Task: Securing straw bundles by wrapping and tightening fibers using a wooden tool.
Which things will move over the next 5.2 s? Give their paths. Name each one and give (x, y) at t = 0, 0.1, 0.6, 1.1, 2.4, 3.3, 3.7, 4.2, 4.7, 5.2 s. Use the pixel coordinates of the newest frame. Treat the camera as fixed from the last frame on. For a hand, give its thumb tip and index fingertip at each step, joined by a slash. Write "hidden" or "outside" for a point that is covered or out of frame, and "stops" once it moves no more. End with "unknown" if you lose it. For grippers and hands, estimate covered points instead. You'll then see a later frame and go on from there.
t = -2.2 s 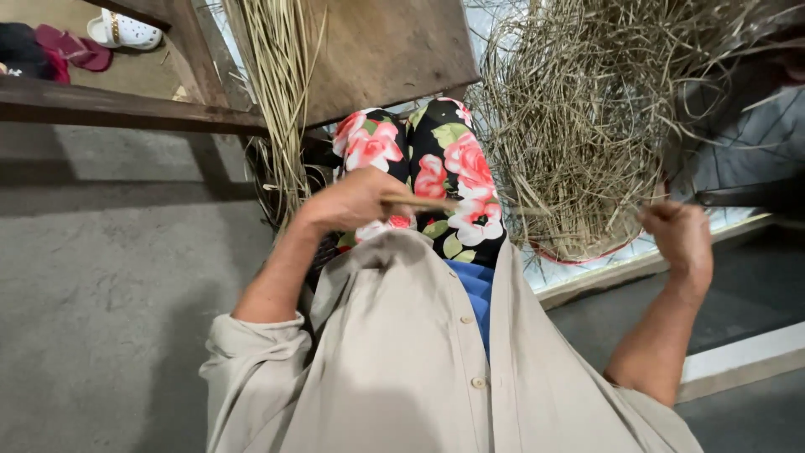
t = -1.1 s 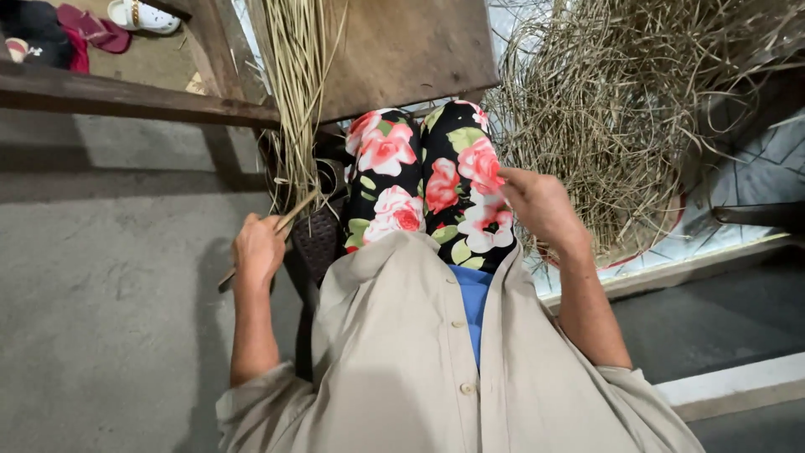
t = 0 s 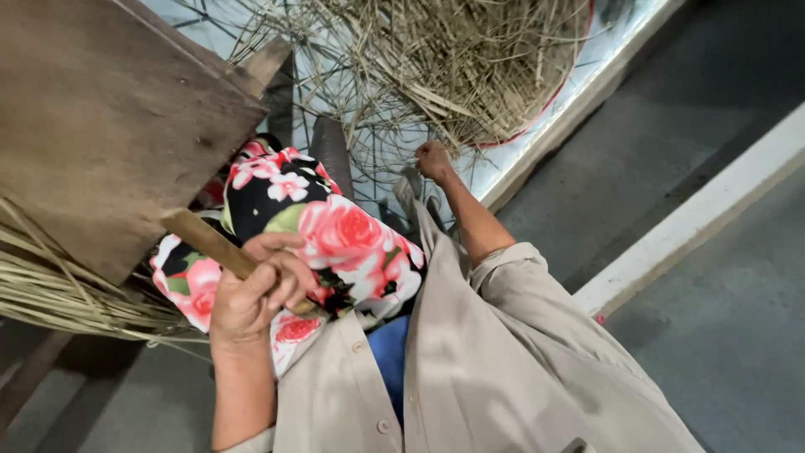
flat wooden stick tool: (239, 260) (237, 255) (247, 247) (246, 229) (255, 336) (271, 389) (364, 324) (101, 246) (269, 403) outside
thin straw strand: hidden hidden hidden (363, 64) (316, 218) (311, 351) (262, 369) (291, 358) (377, 378) (352, 433)
left hand: (269, 273)/(300, 240) (267, 267)/(299, 240) (279, 257)/(315, 241) (282, 238)/(317, 228) (313, 315)/(309, 312) (281, 389)/(292, 385) (389, 331)/(366, 336) (119, 242)/(124, 269) (297, 385)/(313, 388) outside
right hand: (417, 156)/(414, 155) (410, 160)/(409, 155) (375, 127)/(371, 121) (375, 92)/(368, 80) (330, 362)/(322, 354) (369, 321)/(367, 323) (378, 351)/(394, 363) (444, 428)/(444, 428) (427, 353)/(424, 370) (415, 333)/(397, 343)

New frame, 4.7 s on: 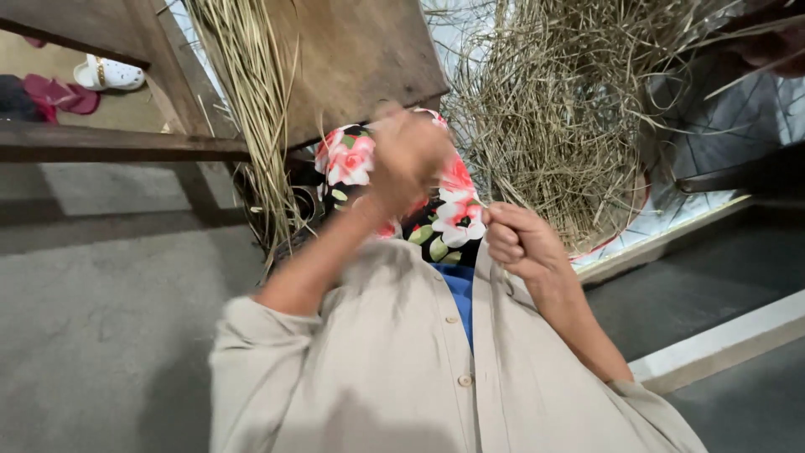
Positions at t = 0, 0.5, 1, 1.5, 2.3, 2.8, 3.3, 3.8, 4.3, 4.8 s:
flat wooden stick tool: (409, 145) (353, 208) (463, 183) (287, 38) (371, 79) (456, 150) (322, 56) (453, 205) (271, 68) (471, 156)
thin straw strand: (463, 191) (450, 179) (402, 141) (386, 152) (396, 148) (370, 151) (406, 173) (382, 141) (435, 195) (371, 161)
left hand: (438, 133)/(433, 157) (434, 203)/(445, 197) (478, 175)/(472, 167) (304, 29)/(301, 57) (386, 98)/(369, 113) (459, 152)/(441, 161) (327, 56)/(334, 89) (466, 185)/(464, 182) (299, 53)/(299, 87) (460, 170)/(450, 172)
right hand: (493, 213)/(487, 220) (496, 185)/(484, 182) (481, 196)/(473, 198) (489, 245)/(483, 256) (497, 226)/(491, 230) (446, 189)/(448, 205) (483, 237)/(490, 260) (466, 198)/(473, 211) (473, 231)/(474, 244) (461, 218)/(461, 231)

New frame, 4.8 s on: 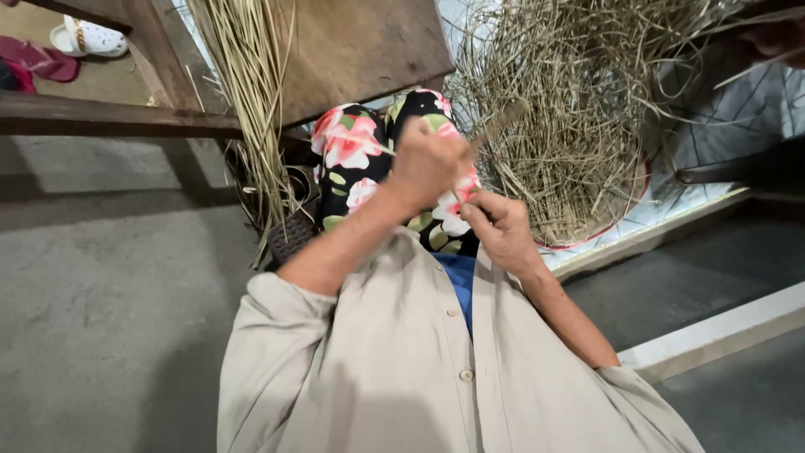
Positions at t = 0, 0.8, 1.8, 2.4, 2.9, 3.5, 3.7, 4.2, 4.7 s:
flat wooden stick tool: (475, 141) (412, 133) (356, 93) (481, 156) (405, 42) (479, 197) (455, 144) (338, 21) (458, 147)
thin straw strand: (371, 143) (376, 76) (413, 127) (371, 103) (421, 135) (420, 113) (415, 99) (506, 171) (482, 151)
left hand: (464, 155)/(453, 157) (450, 140)/(440, 151) (386, 60)/(372, 82) (500, 171)/(470, 181) (412, 46)/(393, 85) (499, 187)/(495, 188) (470, 129)/(463, 129) (354, 5)/(343, 16) (461, 171)/(466, 168)
right hand: (464, 206)/(463, 219) (452, 174)/(450, 186) (459, 179)/(456, 183) (471, 185)/(472, 202) (480, 217)/(481, 229) (492, 190)/(499, 203) (483, 191)/(480, 201) (529, 214)/(520, 222) (498, 162)/(489, 153)

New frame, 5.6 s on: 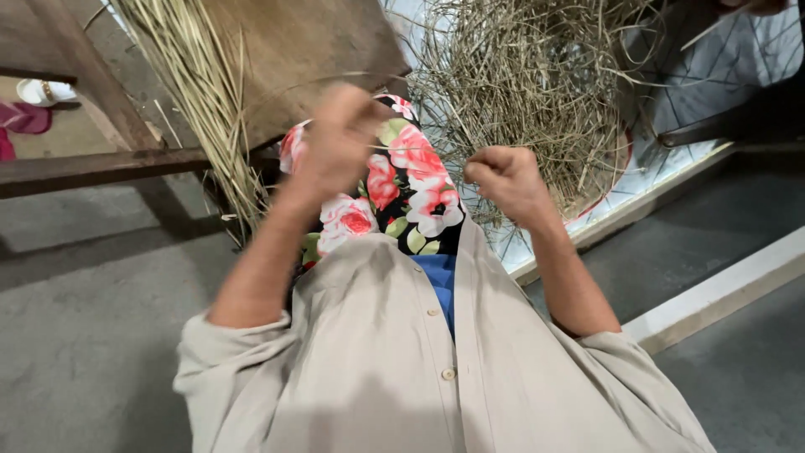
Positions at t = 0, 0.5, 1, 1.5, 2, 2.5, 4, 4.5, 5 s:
flat wooden stick tool: (358, 126) (456, 125) (278, 39) (436, 210) (237, 62) (446, 152) (364, 142) (287, 97) (418, 160)
thin straw strand: (390, 148) (347, 147) (389, 152) (348, 171) (354, 143) (312, 139) (403, 170) (367, 167) (327, 120)
left hand: (382, 116)/(377, 124) (460, 136)/(451, 144) (293, 47)/(281, 79) (458, 190)/(454, 186) (256, 48)/(234, 51) (445, 158)/(430, 173) (381, 147)/(361, 114) (295, 87)/(290, 107) (416, 168)/(412, 180)
right hand: (469, 168)/(464, 172) (447, 181)/(460, 199) (519, 222)/(515, 231) (459, 192)/(461, 201) (465, 218)/(464, 225) (443, 208)/(446, 224) (452, 191)/(458, 201) (439, 212)/(443, 228) (431, 207)/(430, 218)

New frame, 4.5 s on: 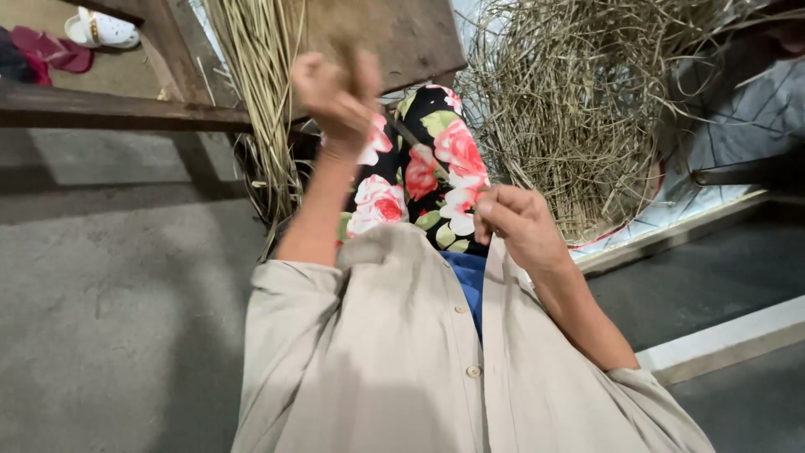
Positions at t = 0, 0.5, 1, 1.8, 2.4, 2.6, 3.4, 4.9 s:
flat wooden stick tool: (348, 65) (461, 152) (391, 110) (401, 148) (393, 157) (358, 162) (117, 26) (432, 115)
thin straw strand: (415, 148) (381, 95) (432, 130) (668, 115) (506, 153) (511, 168) hidden hidden
left hand: (359, 56)/(348, 77) (458, 159)/(451, 170) (424, 104)/(429, 119) (423, 183)/(418, 183) (416, 192)/(410, 195) (380, 196)/(365, 205) (139, 23)/(114, 7) (439, 123)/(462, 127)
right hand: (480, 206)/(481, 222) (470, 199)/(468, 211) (468, 151)/(460, 143) (700, 128)/(739, 109) (584, 132)/(576, 142) (673, 137)/(666, 154) (738, 115)/(748, 97) (512, 165)/(510, 162)

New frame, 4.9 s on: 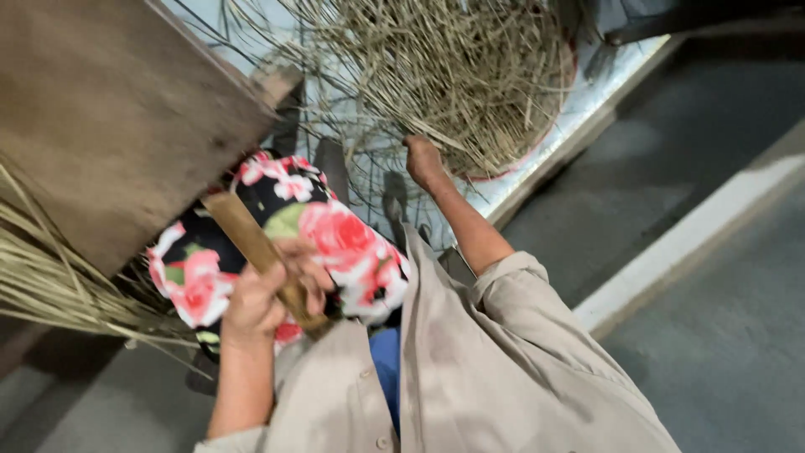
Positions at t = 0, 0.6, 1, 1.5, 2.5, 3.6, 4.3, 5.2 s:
flat wooden stick tool: (264, 260) (262, 241) (265, 260) (238, 353) hidden (20, 189) (361, 248) (352, 318)
thin straw strand: hidden (377, 88) (330, 141) (263, 333) hidden (269, 310) hidden (253, 290)
left hand: (279, 268)/(312, 243) (285, 256)/(322, 241) (301, 252)/(308, 243) (296, 313)/(274, 323) (4, 391)/outside (38, 195)/(65, 216) (346, 246)/(352, 237) (378, 321)/(350, 331)
right hand: (407, 145)/(404, 140) (387, 121)/(382, 112) (350, 175)/(341, 168) (306, 341)/(298, 340) (409, 229)/(403, 235) (451, 374)/(457, 379) (380, 331)/(390, 335) (378, 322)/(372, 330)

